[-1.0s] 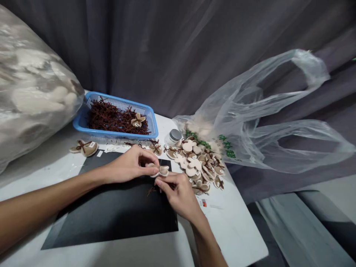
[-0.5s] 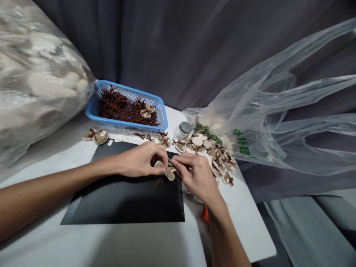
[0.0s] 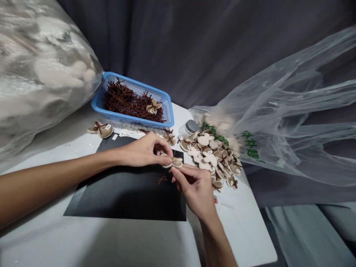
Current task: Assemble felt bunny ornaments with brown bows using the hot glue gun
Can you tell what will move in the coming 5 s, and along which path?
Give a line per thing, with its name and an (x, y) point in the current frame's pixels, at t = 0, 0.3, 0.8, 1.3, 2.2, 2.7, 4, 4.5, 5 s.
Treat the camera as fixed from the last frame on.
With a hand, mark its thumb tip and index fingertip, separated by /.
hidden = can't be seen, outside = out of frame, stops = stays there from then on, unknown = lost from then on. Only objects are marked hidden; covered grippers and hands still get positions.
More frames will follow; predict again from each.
tan felt bunny: (172, 162) (172, 162) (169, 168) (170, 168) (173, 167) (177, 164) (177, 159) (179, 159) (179, 157)
left hand: (174, 164)/(171, 164) (171, 164)/(171, 165) (167, 168)/(170, 172) (168, 169)/(170, 171) (176, 168)/(176, 168) (180, 164)/(179, 163) (180, 162)/(178, 156) (185, 160)/(181, 146) (192, 157)/(178, 156)
right hand: (171, 167)/(172, 184) (175, 171)/(167, 178) (179, 164)/(173, 175) (175, 161)/(176, 166) (184, 162)/(176, 163) (175, 163)/(174, 170) (194, 154)/(187, 160) (183, 159)/(180, 158) (180, 158)/(181, 156)

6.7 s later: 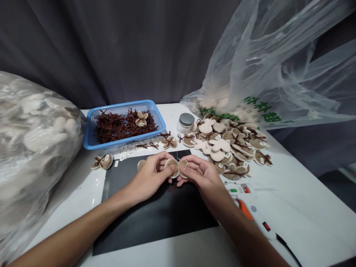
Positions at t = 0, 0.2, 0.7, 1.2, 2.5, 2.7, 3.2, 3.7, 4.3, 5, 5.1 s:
tan felt bunny: (177, 168) (176, 169) (178, 171) (176, 168) (176, 169) (176, 170) (176, 169) (173, 174) (173, 175) (177, 168) (173, 167)
left hand: (186, 167)/(177, 168) (188, 168)/(177, 169) (187, 166)/(180, 169) (182, 167)/(178, 169) (179, 168)/(178, 166) (180, 169)/(177, 167) (180, 169)/(178, 167) (173, 169)/(174, 167) (171, 172)/(171, 175) (178, 161)/(177, 162) (176, 159)/(174, 157)
right hand: (177, 164)/(179, 165) (177, 164)/(179, 161) (177, 164)/(182, 166) (177, 166)/(181, 166) (176, 167)/(181, 167) (175, 167)/(180, 167) (176, 167)/(180, 166) (172, 171)/(177, 169) (171, 171)/(177, 170) (175, 166)/(179, 164) (176, 165)/(179, 162)

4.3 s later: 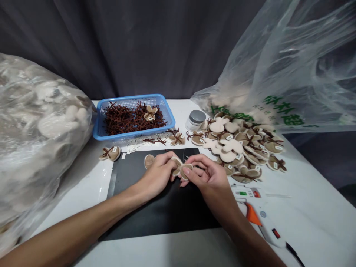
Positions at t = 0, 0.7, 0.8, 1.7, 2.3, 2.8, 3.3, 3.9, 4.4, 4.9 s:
tan felt bunny: (181, 171) (185, 164) (182, 163) (189, 160) (185, 165) (180, 159) stops
pink thread snips: hidden hidden hidden hidden hidden (189, 160) (190, 164) (191, 171) stops
left hand: (179, 168)/(179, 170) (188, 157)/(186, 158) (186, 154)/(183, 153) (196, 159)/(188, 153) (200, 161)/(184, 159) (193, 155)/(176, 148) (192, 152)/(179, 151) (195, 157)/(180, 158) (189, 153)/(181, 154) (192, 154)/(180, 155)
right hand: (180, 167)/(185, 166) (185, 161)/(187, 160) (186, 161)/(187, 158) (194, 154)/(191, 152) (189, 158)/(189, 163) (200, 165)/(192, 163) (198, 168)/(189, 155) (183, 146)/(182, 164) (181, 149)/(180, 171) (185, 150)/(185, 175)

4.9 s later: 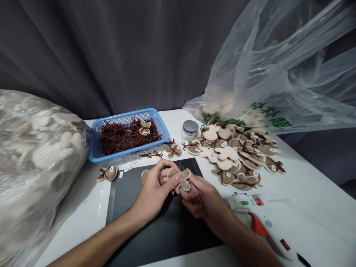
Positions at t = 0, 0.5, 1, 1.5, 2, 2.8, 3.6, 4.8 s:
tan felt bunny: (179, 178) (177, 180) (179, 180) (178, 180) (175, 181) (181, 191) (180, 186) (176, 186)
pink thread snips: (191, 187) (191, 191) (187, 194) (186, 192) (186, 184) (185, 175) (178, 185) (178, 185)
left hand: (188, 173)/(178, 171) (190, 174)/(178, 173) (190, 175)/(179, 167) (188, 173)/(178, 168) (185, 173)/(175, 169) (191, 190)/(180, 178) (183, 183)/(181, 182) (181, 182)/(172, 182)
right hand: (182, 166)/(186, 191) (180, 167)/(188, 189) (177, 167)/(182, 186) (176, 165)/(178, 186) (173, 167)/(178, 187) (189, 170)/(184, 173) (187, 174)/(184, 180) (177, 191)/(174, 196)

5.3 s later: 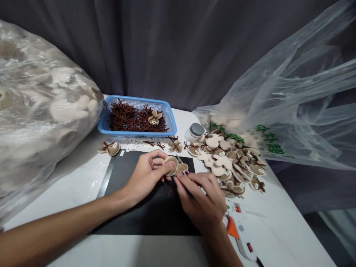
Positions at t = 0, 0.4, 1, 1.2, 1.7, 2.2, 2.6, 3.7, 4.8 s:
tan felt bunny: (176, 167) (177, 167) (175, 167) (175, 166) (176, 171) (176, 173) (176, 174) (178, 163) (186, 163)
left hand: (184, 162)/(171, 165) (184, 162)/(173, 165) (188, 163)/(174, 165) (188, 165)/(177, 164) (189, 181)/(177, 169) (181, 179)/(179, 171) (181, 178)/(179, 171) (181, 162)/(180, 159) (187, 164)/(178, 165)
right hand: (178, 177)/(176, 177) (181, 175)/(176, 172) (186, 174)/(183, 167) (186, 172)/(183, 166) (186, 171)/(182, 169) (187, 173)/(182, 173) (186, 174)/(181, 177) (182, 170)/(190, 162) (185, 167)/(183, 169)

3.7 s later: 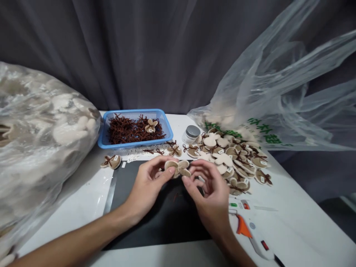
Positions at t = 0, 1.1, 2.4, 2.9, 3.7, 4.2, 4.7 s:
tan felt bunny: (177, 168) (184, 167) (186, 168) (186, 165) (183, 165) (182, 170) (177, 178)
left hand: (179, 167)/(179, 164) (186, 168)/(178, 170) (184, 174)/(180, 177) (186, 166)/(178, 172) (186, 164)/(176, 171) (187, 170)/(180, 173) (185, 178)/(174, 184)
right hand: (182, 175)/(189, 166) (183, 171)/(183, 173) (191, 172)/(188, 173) (194, 168)/(188, 170) (188, 168)/(186, 168) (184, 171)/(187, 170) (198, 166)/(199, 157)

